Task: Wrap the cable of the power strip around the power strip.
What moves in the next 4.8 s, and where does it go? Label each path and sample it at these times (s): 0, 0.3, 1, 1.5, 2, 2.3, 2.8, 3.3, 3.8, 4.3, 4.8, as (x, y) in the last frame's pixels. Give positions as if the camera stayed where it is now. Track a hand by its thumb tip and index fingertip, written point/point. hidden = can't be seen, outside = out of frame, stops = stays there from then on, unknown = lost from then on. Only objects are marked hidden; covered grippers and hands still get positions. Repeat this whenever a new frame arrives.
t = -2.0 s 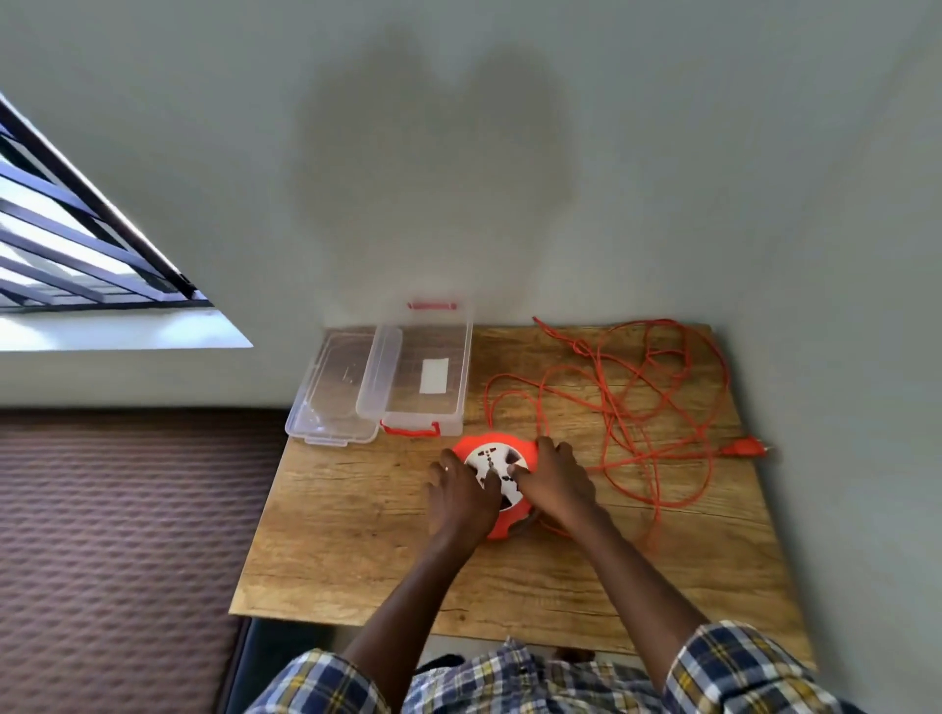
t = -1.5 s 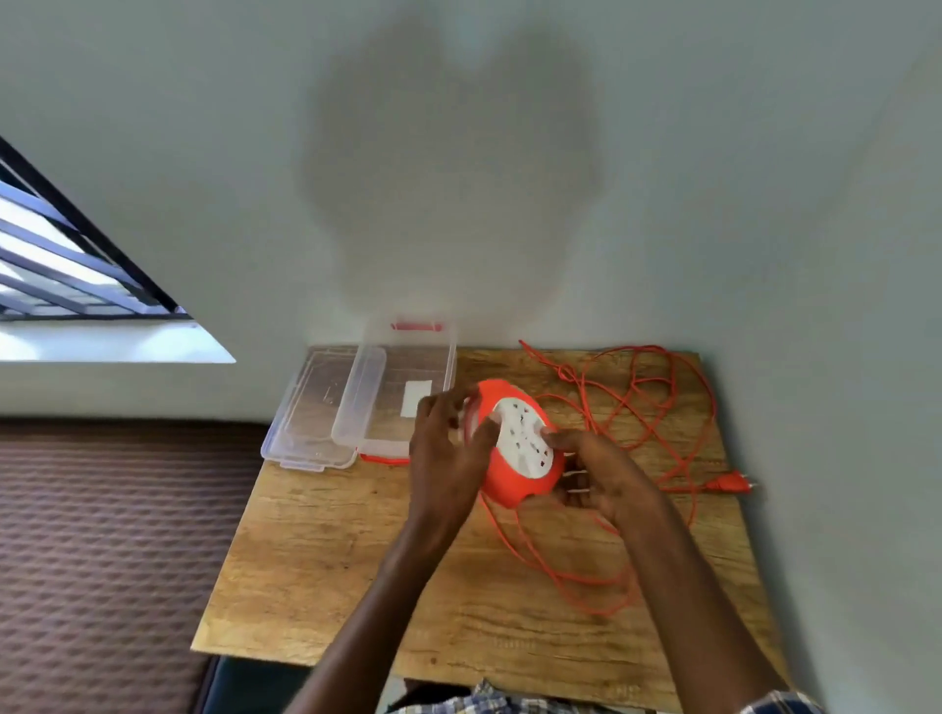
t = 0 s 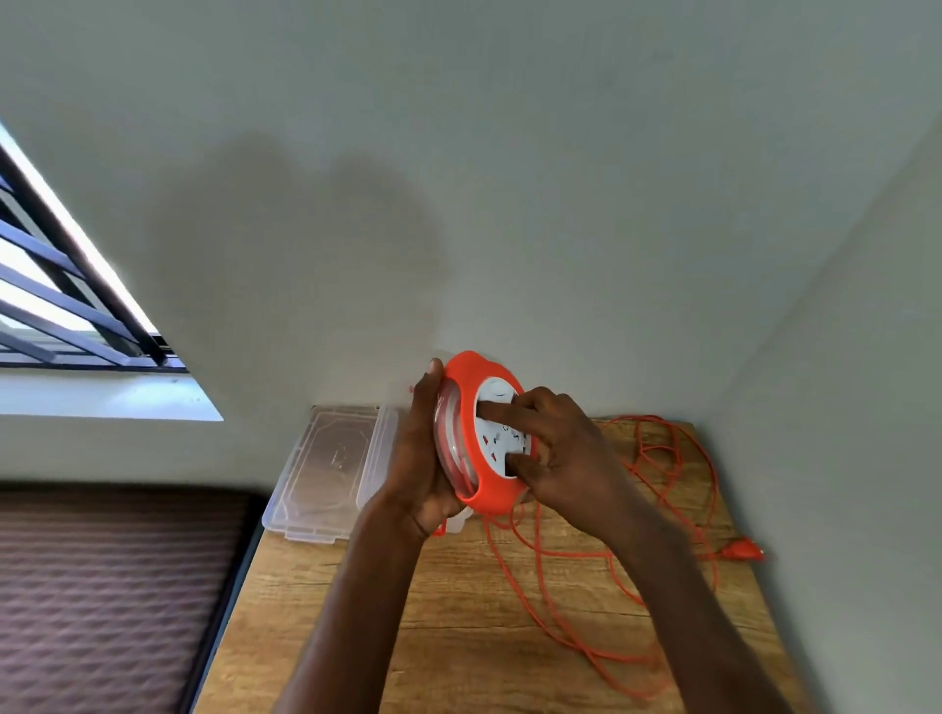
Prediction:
orange and white power strip reel with cable: (483, 433) (517, 428) (531, 444) (536, 440) (527, 445) (528, 435) (527, 428) (529, 439) (527, 443) (521, 422) (515, 438)
left hand: (438, 371)/(506, 390) (483, 367)/(532, 397) (471, 377)/(532, 406) (481, 371)/(536, 402) (482, 378)/(544, 411) (484, 372)/(542, 400) (479, 366)/(534, 393) (480, 376)/(546, 402) (484, 374)/(535, 403) (477, 355)/(534, 385) (481, 368)/(532, 400)
right hand: (502, 455)/(482, 395) (521, 458)/(514, 393) (536, 467)/(507, 422) (516, 442)/(526, 401) (555, 464)/(514, 445) (525, 459)/(514, 406) (542, 448)/(512, 416) (559, 454)/(523, 448) (540, 465)/(505, 427) (531, 437)/(515, 406) (534, 461)/(496, 423)

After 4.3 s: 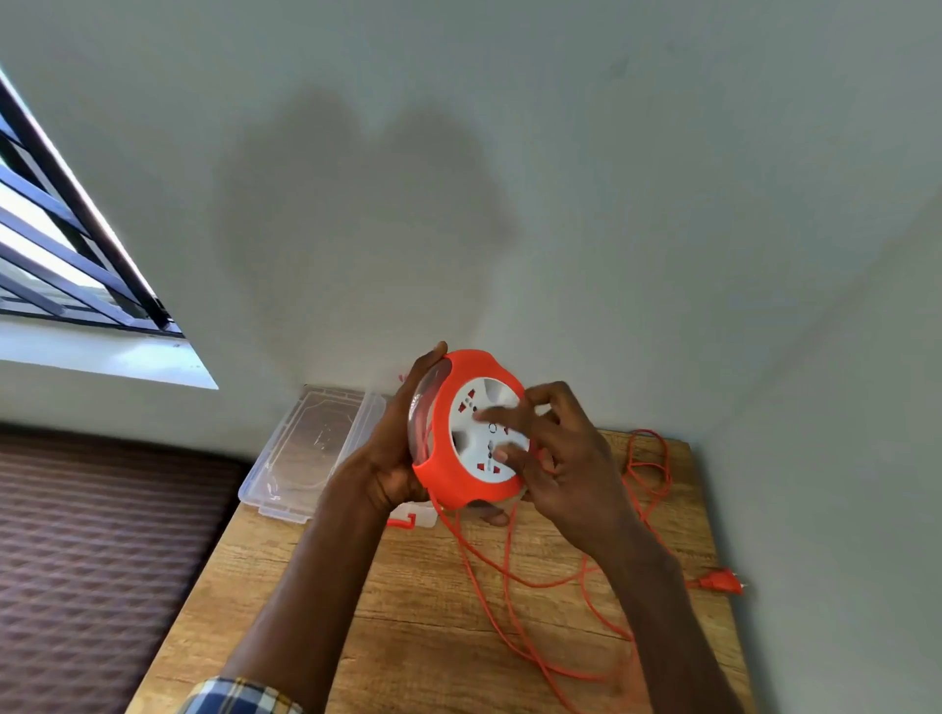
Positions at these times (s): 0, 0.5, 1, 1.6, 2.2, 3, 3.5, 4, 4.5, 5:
orange and white power strip reel with cable: (471, 430) (469, 444) (470, 436) (489, 437) (478, 436) (479, 442) (489, 440) (480, 432) (498, 434) (484, 425)
left hand: (453, 353)/(511, 389) (456, 367)/(507, 405) (452, 359)/(509, 392) (468, 359)/(523, 398) (452, 359)/(505, 390) (460, 365)/(510, 407) (472, 362)/(522, 409) (454, 352)/(512, 392) (468, 354)/(527, 389) (448, 349)/(513, 376)
right hand: (497, 444)/(482, 410) (500, 468)/(462, 426) (494, 436)/(490, 396) (494, 406)/(519, 411) (491, 465)/(483, 400) (507, 472)/(485, 423) (490, 433)/(511, 411) (504, 459)/(489, 408) (504, 401)/(523, 402) (506, 461)/(493, 404)

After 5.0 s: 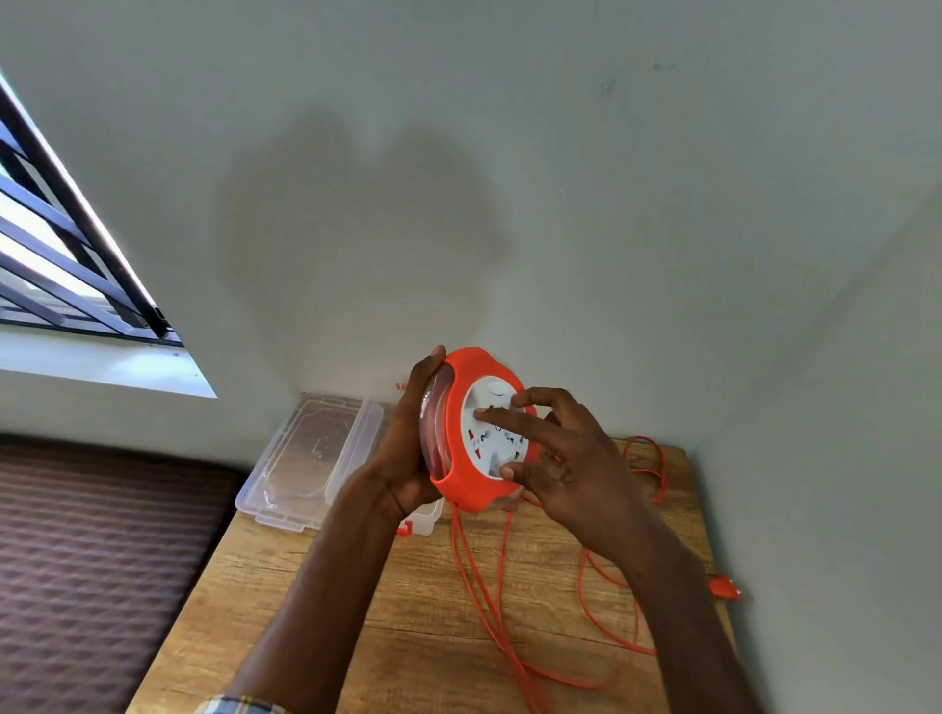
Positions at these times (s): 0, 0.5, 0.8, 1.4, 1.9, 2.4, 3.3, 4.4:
orange and white power strip reel with cable: (478, 430) (495, 435) (481, 432) (495, 440) (478, 434) (496, 442) (488, 443) (496, 444)
left hand: (443, 355)/(507, 382) (464, 362)/(526, 390) (445, 358)/(512, 388) (466, 364)/(526, 397) (443, 360)/(508, 386) (466, 365)/(525, 395) (464, 367)/(521, 401) (471, 371)/(525, 405)
right hand: (500, 466)/(488, 409) (503, 403)/(523, 411) (498, 450)/(495, 407) (495, 437)/(520, 406) (505, 459)/(497, 413) (499, 417)/(522, 408) (490, 457)/(512, 398) (495, 444)/(519, 401)

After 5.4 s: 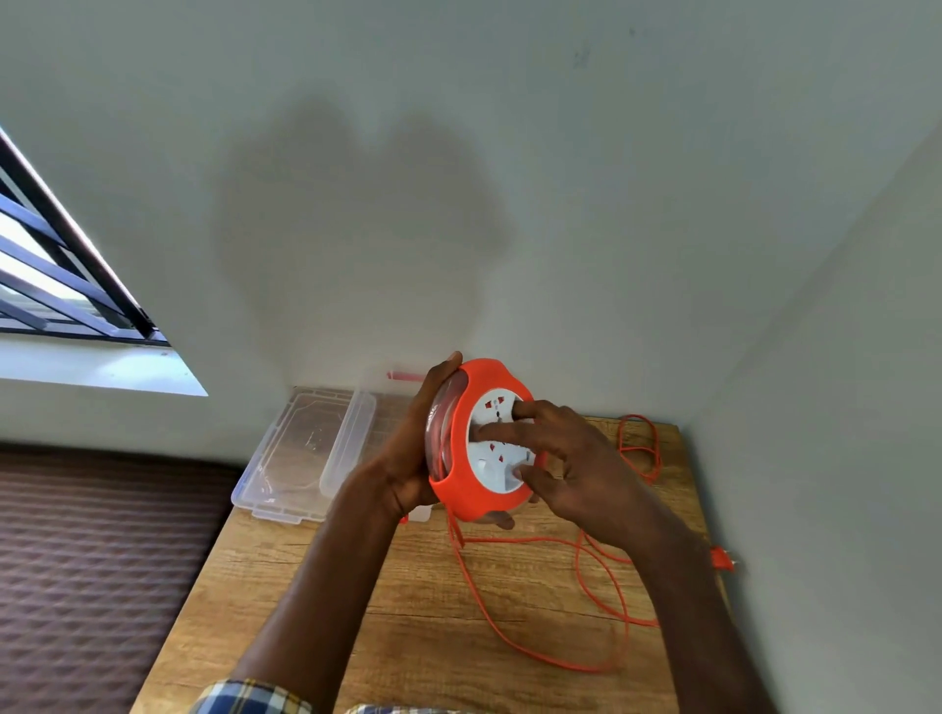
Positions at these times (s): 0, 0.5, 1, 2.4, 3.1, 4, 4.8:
orange and white power strip reel with cable: (483, 440) (492, 447) (460, 445) (462, 435) (474, 438) (467, 442) (466, 442)
left hand: (463, 360)/(524, 401) (466, 370)/(524, 404) (431, 372)/(492, 400) (439, 362)/(502, 396) (458, 361)/(514, 400) (450, 364)/(503, 399) (442, 364)/(500, 397)
right hand: (516, 465)/(483, 421) (489, 443)/(510, 403) (497, 476)/(463, 431) (487, 454)/(467, 416) (468, 434)/(496, 397) (466, 460)/(483, 397) (497, 470)/(458, 426)

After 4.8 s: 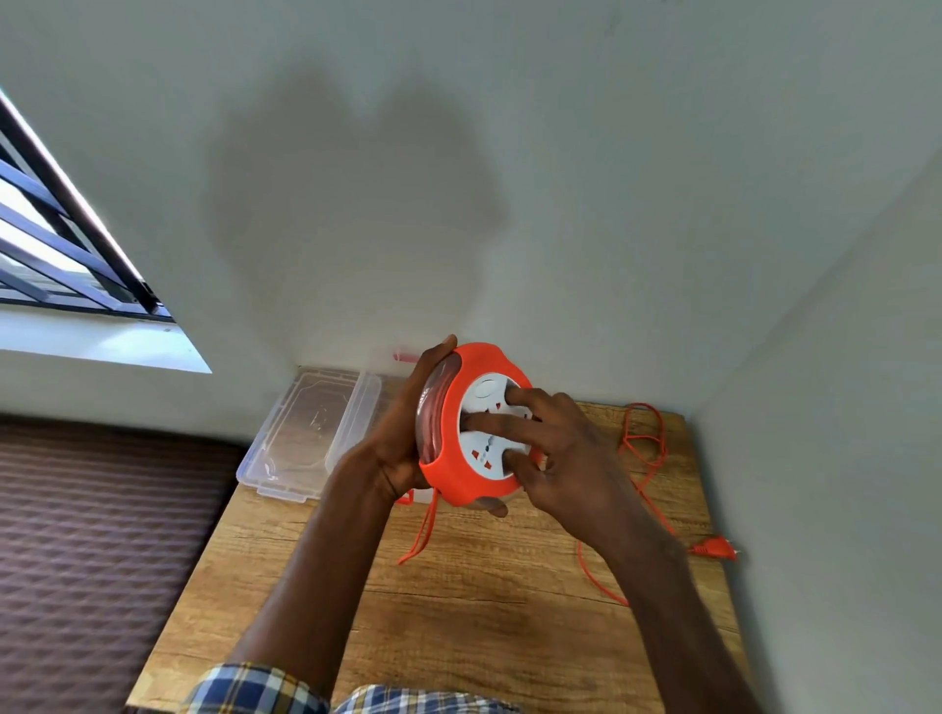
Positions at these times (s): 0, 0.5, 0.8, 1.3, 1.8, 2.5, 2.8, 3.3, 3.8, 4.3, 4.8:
left hand: (454, 346)/(512, 381) (452, 339)/(510, 371) (446, 334)/(509, 371) (465, 344)/(514, 383) (468, 338)/(521, 373) (459, 337)/(515, 373) (468, 334)/(519, 370) (445, 332)/(507, 362) (463, 337)/(515, 377) (460, 339)/(517, 373) (465, 343)/(523, 384)
right hand: (508, 454)/(469, 410) (489, 403)/(514, 375) (512, 447)/(475, 400) (470, 451)/(502, 374) (506, 396)/(516, 402) (490, 450)/(487, 384) (483, 421)/(513, 376) (499, 443)/(495, 381) (473, 440)/(498, 386) (505, 400)/(519, 403) (493, 458)/(492, 386)

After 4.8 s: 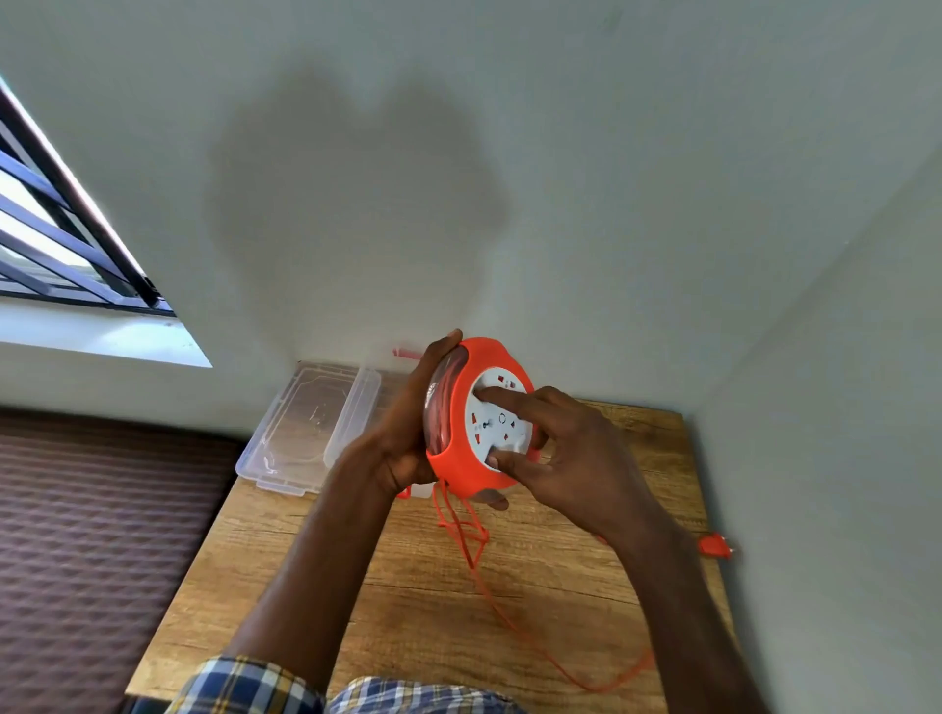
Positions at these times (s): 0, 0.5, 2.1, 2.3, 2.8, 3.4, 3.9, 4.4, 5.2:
orange and white power strip reel with cable: (480, 418) (491, 414) (490, 413) (482, 407) (408, 365) (340, 400) (378, 382) (385, 391) (375, 398)
left hand: (463, 337)/(521, 378) (471, 336)/(525, 373) (473, 337)/(524, 369) (456, 330)/(515, 366) (340, 338)/(424, 335) (275, 407)/(348, 363) (322, 371)/(395, 341) (329, 378)/(403, 348) (318, 380)/(387, 357)
right hand: (490, 451)/(490, 380) (496, 398)/(519, 382) (497, 403)/(527, 365) (500, 427)/(508, 372) (468, 453)/(478, 448) (560, 416)/(563, 408) (453, 451)/(473, 435) (483, 429)/(484, 425) (480, 476)/(483, 457)

